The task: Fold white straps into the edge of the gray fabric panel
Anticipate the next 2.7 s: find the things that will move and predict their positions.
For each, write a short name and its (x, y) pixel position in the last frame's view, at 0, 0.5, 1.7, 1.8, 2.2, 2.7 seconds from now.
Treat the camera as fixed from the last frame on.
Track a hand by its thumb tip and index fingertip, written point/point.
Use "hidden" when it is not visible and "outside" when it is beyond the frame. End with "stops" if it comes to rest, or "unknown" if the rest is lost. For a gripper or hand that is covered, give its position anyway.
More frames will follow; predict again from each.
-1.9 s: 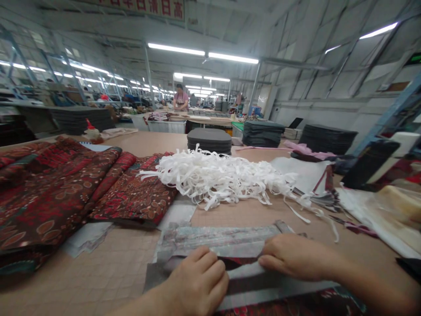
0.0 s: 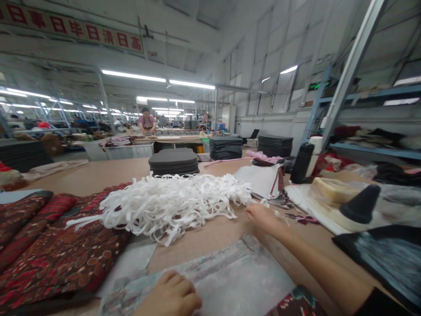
gray-backed patterned fabric panel: (227, 294) (251, 276) stops
white strap: hidden (226, 199) (245, 190) (244, 198) (227, 212) (208, 203)
left hand: (197, 313)/(202, 306) (217, 210)/(218, 203) (226, 193)/(228, 191) (236, 182)/(242, 183) (212, 220)/(209, 224) (164, 245)/(165, 248)
right hand: (247, 213)/(245, 217) (229, 199)/(231, 204) (257, 190)/(254, 197) (248, 199)/(245, 207) (244, 207)/(244, 211) (218, 210)/(213, 204)

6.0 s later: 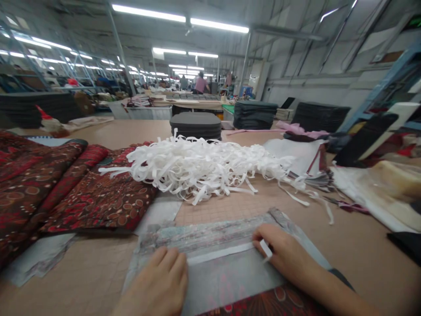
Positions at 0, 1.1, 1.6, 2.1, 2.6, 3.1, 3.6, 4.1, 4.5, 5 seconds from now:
gray-backed patterned fabric panel: (227, 281) (251, 270) (246, 272) (242, 268) (251, 269) (253, 269) (258, 268) (252, 266) (240, 268) (230, 270)
white strap: (220, 253) (250, 244) (245, 246) (241, 246) (279, 235) (298, 237) hidden hidden hidden hidden
right hand: (263, 243)/(257, 246) (297, 233)/(292, 234) (282, 248)/(272, 250) (309, 244)/(304, 248) (310, 247)/(307, 249) (320, 255)/(314, 260) (298, 235)/(289, 236) (301, 250)/(288, 241) (271, 257)/(266, 253) (282, 248)/(273, 250)

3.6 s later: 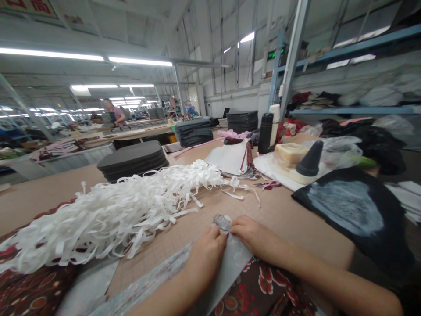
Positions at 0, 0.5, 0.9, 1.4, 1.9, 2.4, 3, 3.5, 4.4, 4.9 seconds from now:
gray-backed patterned fabric panel: (222, 283) (215, 286) (200, 301) outside outside outside outside outside outside outside
left hand: (224, 243)/(228, 243) (197, 272)/(207, 265) (172, 299)/(189, 280) outside outside outside outside outside outside outside
right hand: (234, 232)/(229, 238) (236, 247)/(227, 244) (212, 271)/(208, 270) (223, 253)/(219, 260) outside outside outside outside outside outside

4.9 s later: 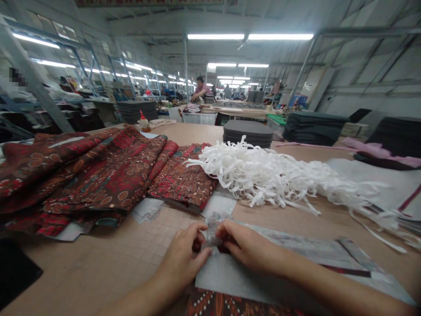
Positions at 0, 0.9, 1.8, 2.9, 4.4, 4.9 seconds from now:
gray-backed patterned fabric panel: (266, 288) (264, 286) (319, 294) (351, 305) hidden hidden
gray-backed patterned fabric panel: hidden hidden hidden hidden (283, 287) (295, 295)
left hand: (204, 247)/(206, 232) (215, 255)/(218, 251) (276, 257)/(277, 268) (369, 279)/(373, 276) unknown
right hand: (228, 244)/(219, 243) (215, 236)/(212, 241) (377, 273)/(360, 272) (373, 266)/(373, 267) (345, 294)/(337, 292) (319, 270)/(318, 280)

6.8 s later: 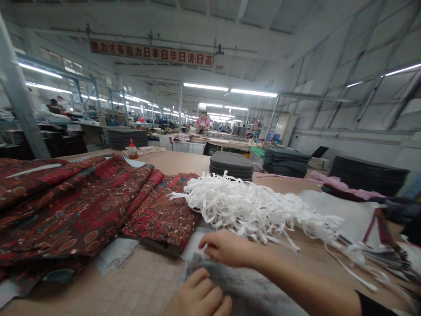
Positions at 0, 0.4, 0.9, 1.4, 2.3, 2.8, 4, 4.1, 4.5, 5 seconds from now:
gray-backed patterned fabric panel: (247, 303) (254, 300) (254, 300) (254, 300) (254, 300) (254, 300) outside outside outside outside
white strap: hidden (216, 202) (311, 180) (393, 197) (280, 255) (252, 296) (253, 313) (259, 311) outside outside
left hand: (222, 306)/(225, 304) (209, 204)/(220, 196) (217, 199)/(224, 195) (210, 201)/(220, 199) (247, 236)/(243, 245) (193, 309)/(190, 315) unknown
right hand: (208, 249)/(200, 250) (219, 208)/(217, 210) (352, 175)/(356, 175) outside (319, 277)/(303, 278) (309, 314)/outside (306, 315)/outside outside outside outside/(351, 315)

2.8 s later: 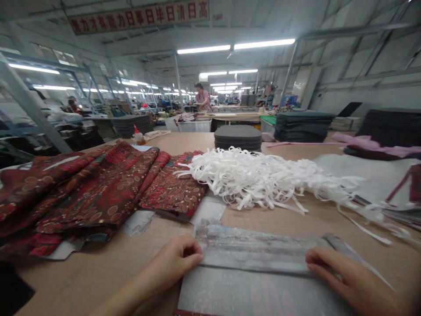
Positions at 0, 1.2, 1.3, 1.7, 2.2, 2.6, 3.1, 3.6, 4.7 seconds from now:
gray-backed patterned fabric panel: (253, 294) (271, 292) (274, 289) (306, 300) (321, 298) (314, 297) (315, 293) (332, 299) (283, 290)
white strap: (253, 249) (256, 261) (261, 260) (302, 265) (313, 264) (306, 264) (320, 262) (357, 267) hidden
right hand: (308, 262)/(308, 269) (306, 264)/(306, 268) (306, 264)/(306, 267) (323, 267)/(319, 264) (363, 270)/(354, 264) (340, 276)/(337, 280) (387, 291)/(383, 295) (390, 293)/(370, 286) (376, 289)/(343, 270)

